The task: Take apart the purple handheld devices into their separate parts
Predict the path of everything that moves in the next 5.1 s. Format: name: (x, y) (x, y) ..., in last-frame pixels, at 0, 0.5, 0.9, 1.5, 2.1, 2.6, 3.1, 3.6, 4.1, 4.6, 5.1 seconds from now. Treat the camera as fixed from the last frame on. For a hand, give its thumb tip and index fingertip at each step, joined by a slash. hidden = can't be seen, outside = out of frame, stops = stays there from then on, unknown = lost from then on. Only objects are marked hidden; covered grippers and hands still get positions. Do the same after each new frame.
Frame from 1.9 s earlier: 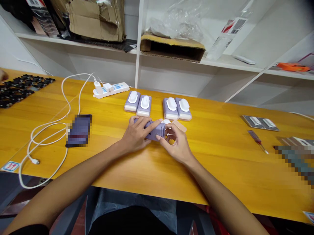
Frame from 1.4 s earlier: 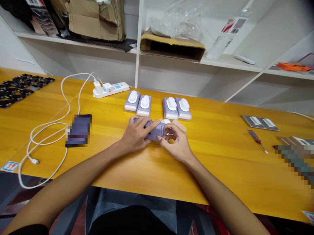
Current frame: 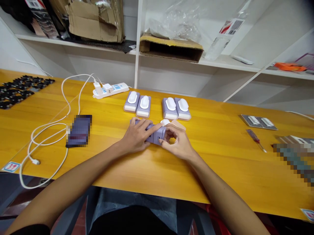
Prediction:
short purple end cap: (159, 135) (159, 135) (158, 133) (160, 134) (160, 134) (159, 133) (159, 133) (159, 134) (160, 133) (162, 133) (168, 131)
left hand: (147, 138)/(160, 124) (147, 138)/(160, 123) (146, 137)/(157, 120) (145, 137)/(157, 122) (144, 137)/(155, 121) stops
right hand: (159, 141)/(164, 137) (159, 139)/(165, 138) (157, 138)/(165, 137) (159, 139)/(164, 138) (157, 139)/(164, 136) (157, 138)/(164, 137) (155, 138)/(165, 137) (153, 140)/(164, 138) (155, 137)/(164, 136) (157, 137)/(165, 135) (165, 133)/(168, 131)

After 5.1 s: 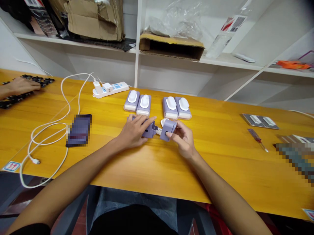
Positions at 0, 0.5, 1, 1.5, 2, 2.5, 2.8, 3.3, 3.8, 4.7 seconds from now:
long purple device body: (143, 127) (143, 127) (143, 127) (141, 125) (138, 122) (136, 118) (135, 119) (135, 121) stops
short purple end cap: (168, 130) (173, 128) (178, 125) (183, 124) (183, 124) (184, 124) (184, 123) (183, 124) (182, 125) (175, 127)
metal coil spring: (158, 130) (161, 127) (164, 124) (165, 123) (164, 122) (164, 117) (165, 118) (163, 118) (162, 120) (157, 123)
small purple inner plate: hidden hidden hidden hidden (150, 121) (151, 112) (151, 113) (149, 115) (147, 119) (145, 121)
left hand: (145, 136)/(155, 119) (145, 135)/(154, 119) (145, 135)/(154, 119) (144, 133)/(152, 117) (141, 130)/(147, 112) (138, 127)/(144, 109) (139, 128)/(145, 110) (141, 128)/(142, 115) (142, 130)/(143, 119) (149, 127)/(148, 113)
right hand: (165, 133)/(168, 130) (170, 130)/(171, 127) (177, 127)/(179, 124) (181, 126)/(183, 124) (181, 125)/(183, 123) (182, 125)/(184, 123) (182, 125)/(183, 122) (182, 126)/(183, 123) (181, 126)/(182, 124) (175, 127)/(176, 127)

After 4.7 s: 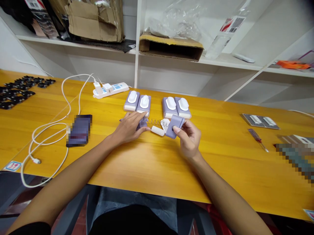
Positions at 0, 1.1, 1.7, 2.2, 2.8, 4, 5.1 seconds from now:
short purple end cap: (175, 127) (171, 128) (171, 129) (170, 129) (168, 130) (169, 128) (198, 115)
metal coil spring: (157, 123) (155, 127) (154, 129) (153, 131) (153, 131) (153, 130) (150, 120)
small purple inner plate: (145, 121) (142, 128) (140, 133) (141, 136) (141, 137) (141, 137) (135, 130)
left hand: (149, 128)/(148, 113) (154, 130)/(146, 128) (154, 133)/(146, 132) (155, 135)/(151, 133) (158, 138)/(154, 132) (156, 132)/(153, 131) (150, 126)/(146, 125)

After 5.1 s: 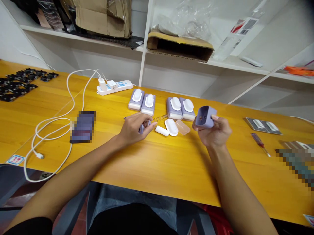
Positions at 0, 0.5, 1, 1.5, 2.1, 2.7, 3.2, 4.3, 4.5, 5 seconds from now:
short purple end cap: (206, 117) (188, 124) stops
metal coil spring: (158, 119) (157, 121) (157, 121) (157, 121) (158, 126) (155, 121) (156, 117) (161, 129) (162, 129) (164, 131)
small purple inner plate: (141, 129) (143, 130) (143, 130) (144, 130) (148, 132) (146, 129) (144, 126) (155, 133) (156, 130) (158, 129)
small white roller: (162, 131) (162, 131) (162, 131) (155, 136) (144, 152) (147, 141) (157, 132) (163, 132) stops
translucent pink cover: (183, 127) (183, 127) (183, 127) (175, 128) (178, 126) stops
left hand: (156, 125)/(152, 124) (156, 124)/(154, 123) (156, 125)/(154, 124) (156, 125)/(154, 123) (157, 127)/(155, 127) (154, 123)/(153, 122) (153, 122)/(153, 119) (163, 136)/(167, 126) (161, 134)/(165, 126) (164, 140)/(164, 124)
right hand: (210, 116)/(202, 118) (186, 121)/(194, 128) (184, 121)/(192, 129) (183, 121)/(190, 129) (149, 158)/(148, 151) (149, 148)/(146, 148) (162, 132)/(159, 131) (167, 129)/(163, 122) (168, 130)/(163, 124) (162, 134)/(162, 124)

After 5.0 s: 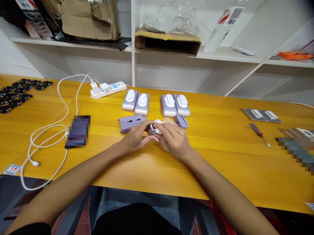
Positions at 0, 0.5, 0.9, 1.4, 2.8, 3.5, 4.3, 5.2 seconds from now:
metal coil spring: (156, 129) (158, 130) (159, 132) (162, 135) (161, 131) (158, 134) (159, 134) (163, 139)
small purple inner plate: (151, 129) (154, 128) (155, 130) (157, 133) (156, 128) (153, 131) (152, 132) (155, 134)
left hand: (157, 138)/(156, 123) (156, 137)/(158, 125) (157, 136)/(156, 132) (156, 138)/(158, 133) (158, 134)/(155, 130) (156, 141)/(160, 125) (155, 143)/(161, 125) (157, 148)/(163, 129)
right hand: (155, 133)/(153, 123) (157, 134)/(155, 126) (157, 136)/(155, 130) (158, 139)/(159, 142) (153, 137)/(157, 129) (154, 139)/(153, 132) (153, 139)/(156, 135) (155, 140)/(157, 135)

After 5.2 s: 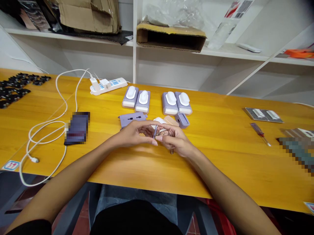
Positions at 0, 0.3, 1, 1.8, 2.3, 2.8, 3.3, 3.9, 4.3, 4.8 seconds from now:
metal coil spring: (164, 137) (165, 138) (165, 140) (164, 138) (158, 139) (155, 139) (158, 133) (157, 134) (153, 141) (155, 146)
small purple inner plate: (156, 132) (157, 133) (157, 134) (156, 132) (153, 133) (148, 140) (150, 135) (150, 119) (149, 121) (156, 127)
left hand: (157, 146)/(165, 127) (158, 146)/(166, 129) (157, 144)/(164, 131) (157, 140)/(164, 124) (156, 142)/(161, 130) (154, 137)/(155, 141) (153, 134)/(157, 132) (152, 127)/(154, 114) (151, 127)/(155, 113) (154, 133)/(160, 117)
right hand: (155, 138)/(158, 133) (158, 140)/(157, 135) (163, 140)/(160, 140) (157, 139)/(159, 141) (154, 141)/(154, 139) (154, 140)/(151, 136) (157, 136)/(154, 130) (156, 137)/(154, 128) (154, 141)/(149, 134) (159, 133)/(156, 118)

